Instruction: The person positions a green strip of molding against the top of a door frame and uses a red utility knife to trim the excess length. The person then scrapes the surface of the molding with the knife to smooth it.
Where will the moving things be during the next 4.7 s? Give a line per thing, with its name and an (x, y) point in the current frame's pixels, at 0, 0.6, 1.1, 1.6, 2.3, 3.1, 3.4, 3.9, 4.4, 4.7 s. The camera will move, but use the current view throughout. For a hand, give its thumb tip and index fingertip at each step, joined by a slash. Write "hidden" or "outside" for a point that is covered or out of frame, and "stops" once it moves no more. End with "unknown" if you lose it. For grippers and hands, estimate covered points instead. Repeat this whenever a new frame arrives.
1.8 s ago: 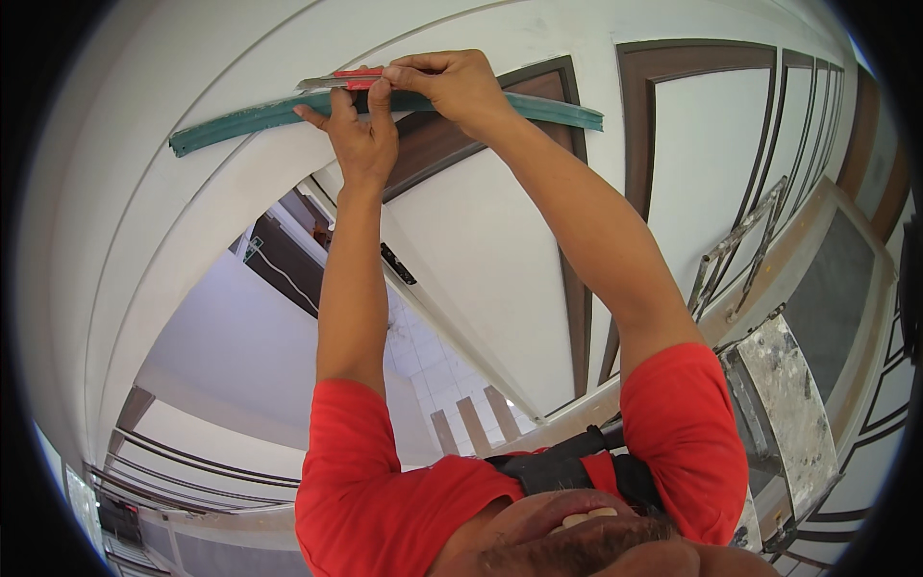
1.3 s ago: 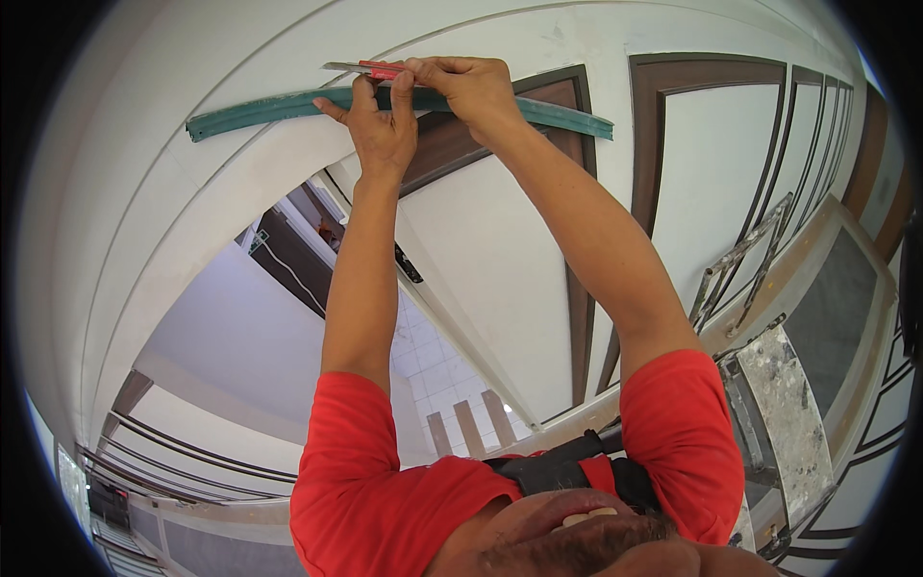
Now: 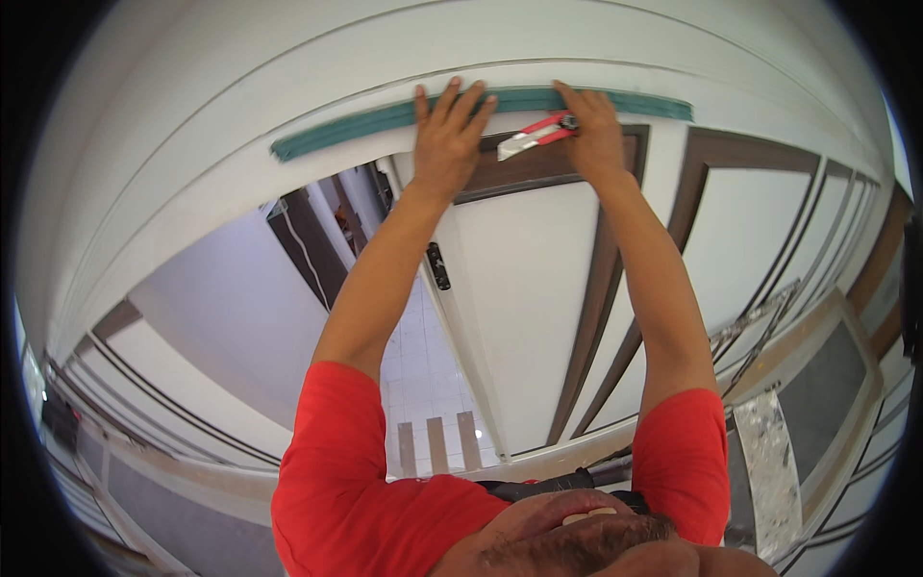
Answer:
green molding strip: (499, 100) (495, 95) hidden hidden (502, 107) (511, 108) (474, 108) stops
red utility knife: (548, 131) (593, 113) hidden hidden (619, 159) (675, 95) (686, 100) (702, 107) stops
right hand: (573, 124)/(557, 84) (606, 126)/(607, 76) unknown

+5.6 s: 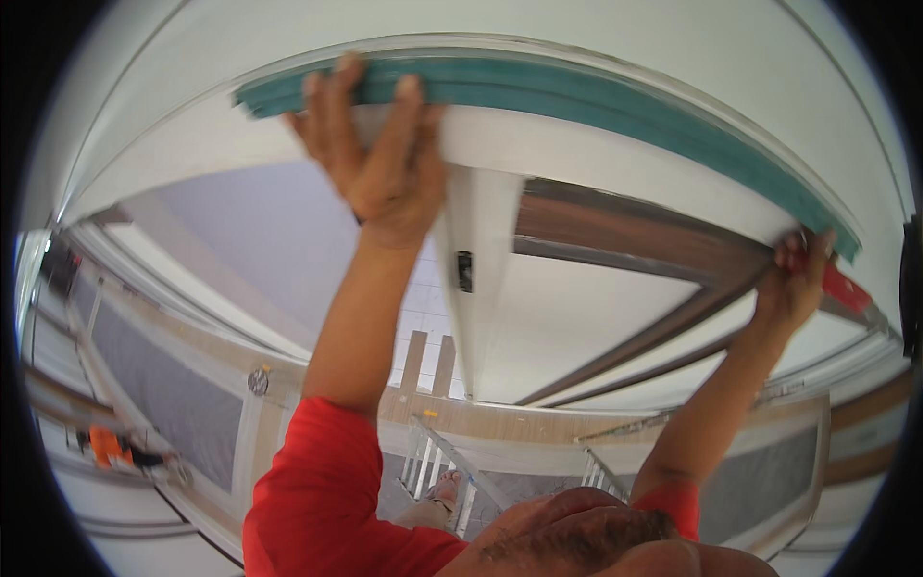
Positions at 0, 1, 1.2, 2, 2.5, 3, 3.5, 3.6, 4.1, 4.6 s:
green molding strip: (577, 94) (635, 99) (643, 105) (670, 121) (643, 113) (645, 118) (577, 100) (575, 101) (597, 99) (587, 93)
red utility knife: (844, 290) (837, 272) (835, 271) (842, 287) (843, 284) (847, 282) (856, 295) stops
left hand: (414, 103)/(410, 75) (373, 91)/(368, 71) (372, 93)/(365, 72) (404, 96)/(390, 79) (427, 103)/(416, 87) (432, 103)/(418, 84) (464, 110)/(458, 90) (465, 113)/(460, 96) (478, 113)/(473, 97) (457, 118)/(447, 99)
right hand: (828, 230)/(821, 230) (824, 220)/(825, 213) (828, 218)/(821, 215) (839, 235)/(842, 234) (838, 229)/(841, 227) (839, 231)/(839, 226) (839, 242)/(835, 236) (839, 239)/(834, 235) (843, 236)/(835, 231) (844, 239)/(836, 227)

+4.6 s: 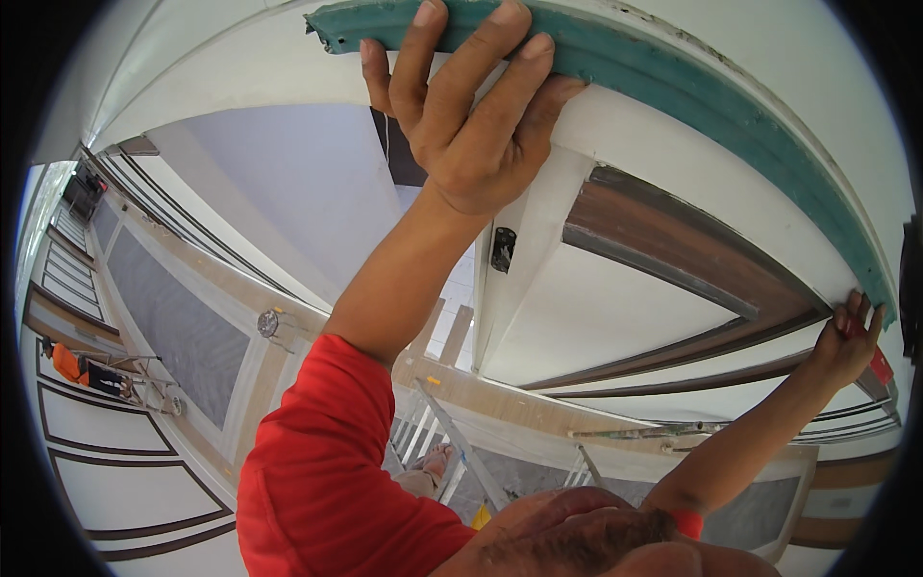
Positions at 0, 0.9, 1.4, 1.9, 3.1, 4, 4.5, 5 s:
green molding strip: (671, 95) (692, 97) (695, 100) (643, 87) (765, 155) (771, 161) (744, 139) (742, 140)
red utility knife: (880, 366) (879, 363) (879, 366) (870, 356) (859, 335) (861, 333) (868, 345) (871, 348)
left hand: (540, 87)/(535, 64) (577, 76)/(571, 53) (567, 94)/(556, 56) (591, 123)/(562, 56) (638, 206)/(689, 105) (635, 206)/(689, 106) (654, 209)/(690, 122) (691, 234)/(750, 152)
right hand: (878, 311)/(873, 297) (874, 312)/(874, 296) (877, 311)/(873, 297) (873, 299)/(873, 301) (867, 286)/(860, 294) (872, 289)/(860, 299) (873, 292)/(866, 288) (872, 300)/(871, 301)

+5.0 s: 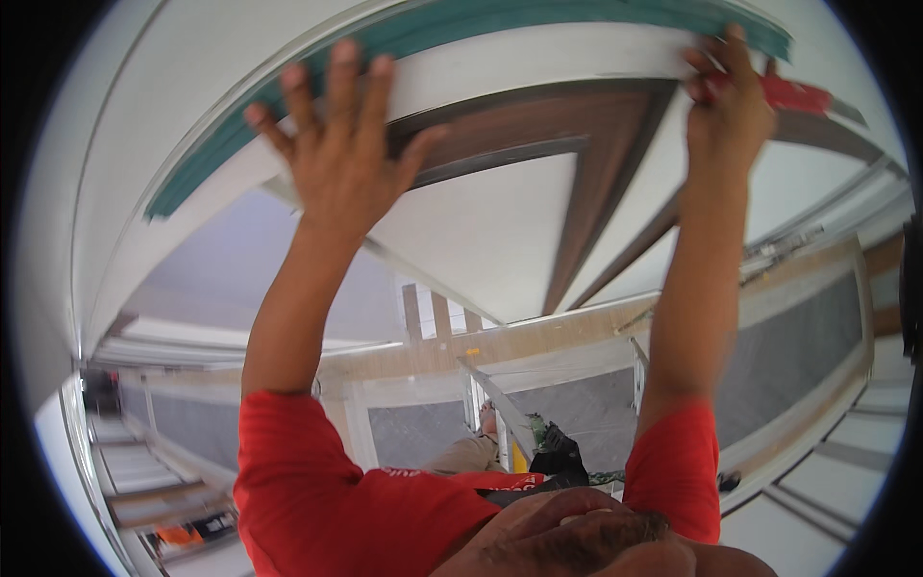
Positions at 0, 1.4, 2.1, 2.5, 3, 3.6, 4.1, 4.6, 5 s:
green molding strip: (404, 32) outside (324, 57) (325, 53) (318, 68) (309, 63) (358, 20) (335, 51) (336, 64)
red utility knife: (789, 94) hidden hidden hidden hidden hidden hidden outside (432, 0)
left hand: (447, 127)/(386, 46) (452, 119)/(441, 55) (181, 197)/(143, 187) (179, 196)/(144, 186) (177, 192)/(147, 183) (187, 197)/(133, 208) (433, 170)/(410, 99) (461, 141)/(443, 54) (458, 144)/(443, 58)
right hand: (740, 37)/(756, 45) outside outside/(668, 5) outside (613, 3)/outside (616, 2)/outside outside (578, 4)/outside (473, 55)/outside

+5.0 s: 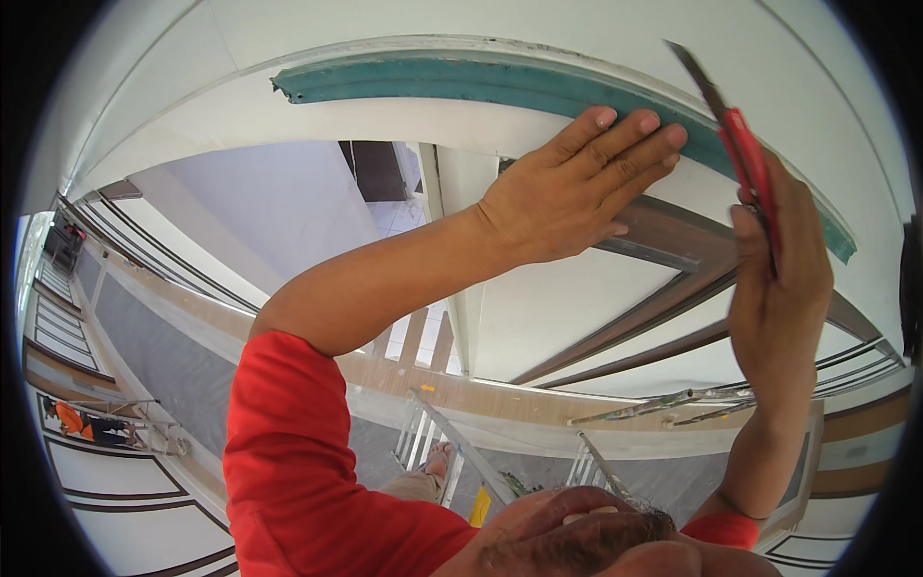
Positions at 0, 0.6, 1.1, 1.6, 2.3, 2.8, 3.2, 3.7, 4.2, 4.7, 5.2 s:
green molding strip: (560, 89) (516, 106) (531, 115) (540, 115) (541, 116) (553, 116) (571, 116) (576, 119) (593, 116) stops
red utility knife: (743, 151) (550, 91) (561, 96) (643, 136) (603, 121) (715, 167) (797, 218) (810, 227) (850, 253) (846, 253) (839, 260)
left hand: (612, 222)/(663, 158) (610, 202)/(630, 172) (605, 197)/(636, 163) (612, 202)/(651, 172) (606, 206)/(648, 168) (593, 228)/(649, 163) (589, 224)/(646, 158) (592, 222)/(640, 153) (586, 217)/(625, 144) (586, 222)/(618, 142) unknown
right hand: (742, 206)/(755, 139) (636, 176)/(589, 90) (647, 186)/(598, 91) (709, 212)/(679, 119) (692, 217)/(656, 116) (765, 243)/(752, 167) (807, 274)/(812, 212) (820, 282)/(826, 225) (844, 295)/(853, 250) (849, 294)/(855, 255) (849, 298)/(855, 263)

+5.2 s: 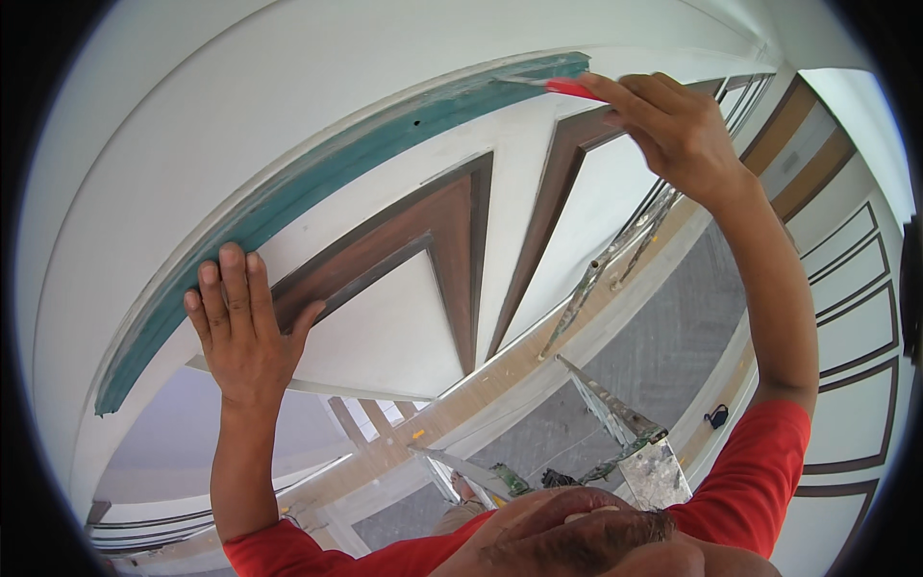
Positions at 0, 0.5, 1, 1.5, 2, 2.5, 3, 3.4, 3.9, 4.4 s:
green molding strip: (235, 236) (235, 236) (235, 235) (240, 232) (244, 228) (234, 248) (411, 396) (524, 442) (551, 462) (554, 461)
red utility knife: (570, 88) (580, 77) (600, 70) (607, 72) (594, 77) (668, 285) (658, 335) (633, 161) (630, 134) (631, 128)
right hand: (620, 106)/(588, 74) (631, 103)/(599, 70) (641, 102)/(613, 64) (640, 106)/(613, 70) (636, 108)/(610, 70) (662, 312)/(660, 278) (655, 350)/(642, 329) (640, 124)/(614, 129) (631, 74)/(612, 81) (618, 66)/(603, 79)

